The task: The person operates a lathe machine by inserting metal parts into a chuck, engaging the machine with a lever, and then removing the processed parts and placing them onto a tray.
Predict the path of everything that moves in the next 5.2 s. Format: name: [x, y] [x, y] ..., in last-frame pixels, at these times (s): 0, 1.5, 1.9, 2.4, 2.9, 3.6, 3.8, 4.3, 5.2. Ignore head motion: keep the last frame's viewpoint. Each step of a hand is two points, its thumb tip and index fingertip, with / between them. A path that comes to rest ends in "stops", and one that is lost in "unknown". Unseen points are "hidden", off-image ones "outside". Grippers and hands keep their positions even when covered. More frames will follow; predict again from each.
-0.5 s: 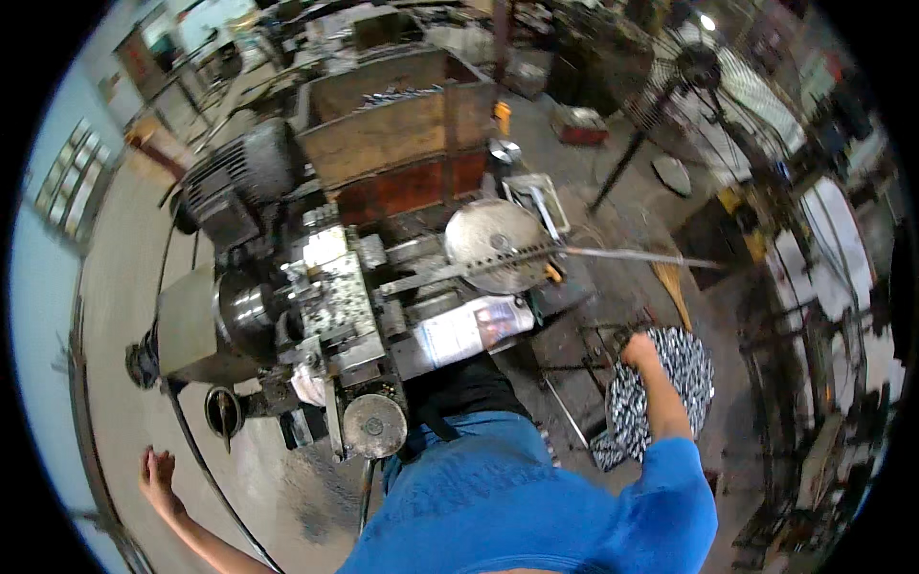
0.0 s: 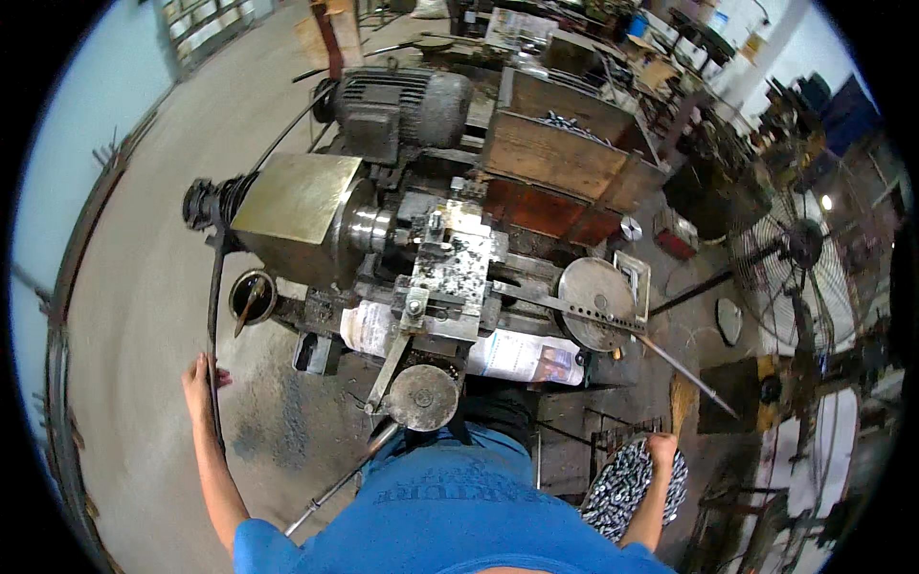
long curved chuck lever: [213, 362] [211, 384] [184, 370] [179, 362] stops
steel feed lever on round disc: [686, 373] [686, 373] [686, 373] [686, 373] [685, 372] [616, 432] [615, 433] [674, 377] [689, 372]
lathe tool carriage: [452, 268] [452, 268] [452, 268] [452, 268] [452, 268] [431, 269] [431, 269] [434, 271] [451, 271]
small cylindrical metal part: [648, 442] [409, 228] [396, 223] [403, 235] [403, 235] [403, 235] [403, 235] [403, 235] hidden
short black control handle: hidden hidden hidden hidden [294, 343] [293, 402] [293, 401] [284, 349] [307, 344]
left hand: [202, 349]/[217, 360] [231, 388]/[217, 381] [183, 387]/[179, 382] [240, 350]/[232, 346] [292, 355]/[289, 343] [300, 412]/[298, 403] [302, 409]/[300, 399] [280, 359]/[275, 346] [310, 357]/[299, 354]
right hand: [650, 438]/[653, 438] [406, 248]/[410, 232] [391, 228]/[405, 224] [488, 246]/[485, 232] [663, 359]/[672, 345] [610, 447]/[625, 441] [607, 449]/[619, 445] [673, 382]/[687, 368] [496, 497]/[465, 465]

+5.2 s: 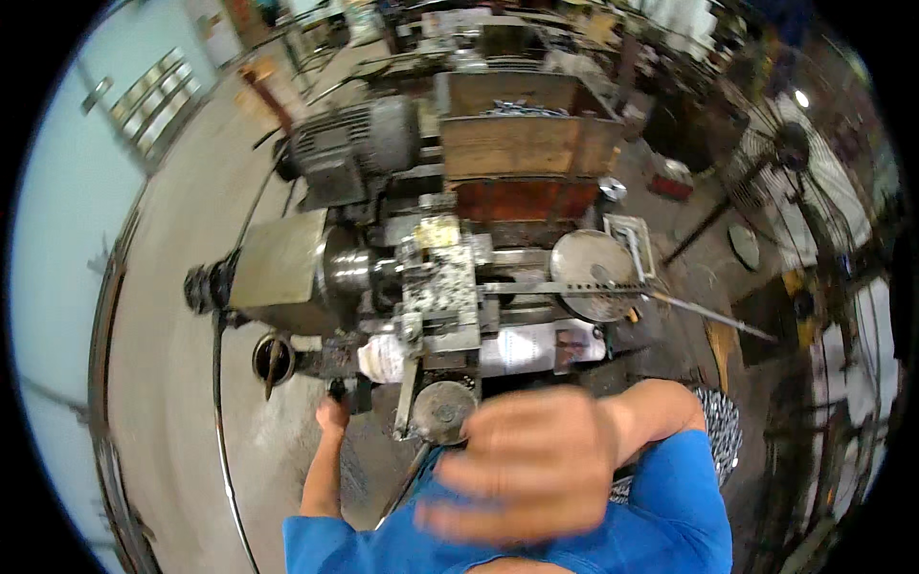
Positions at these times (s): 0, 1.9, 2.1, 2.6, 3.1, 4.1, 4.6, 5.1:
long curved chuck lever: [220, 430] [220, 430] [220, 430] [220, 430] [220, 430] [246, 425] [240, 445] [214, 436]
small cylindrical metal part: hidden hidden [676, 400] [680, 371] [475, 339] [373, 257] [361, 265] [362, 274]
left hand: [343, 401]/[332, 402] [243, 416]/[247, 414] [241, 411]/[244, 409] [245, 396]/[232, 381] [454, 326]/[503, 347] [233, 420]/[221, 404] [237, 466]/[230, 460] [307, 420]/[295, 414]
right hand: [484, 502]/[441, 478] [701, 362]/[705, 355] [672, 412]/[673, 408] [683, 389]/[678, 373] [520, 385]/[488, 350] [399, 285]/[398, 274] [374, 282]/[380, 271] [442, 282]/[435, 265]

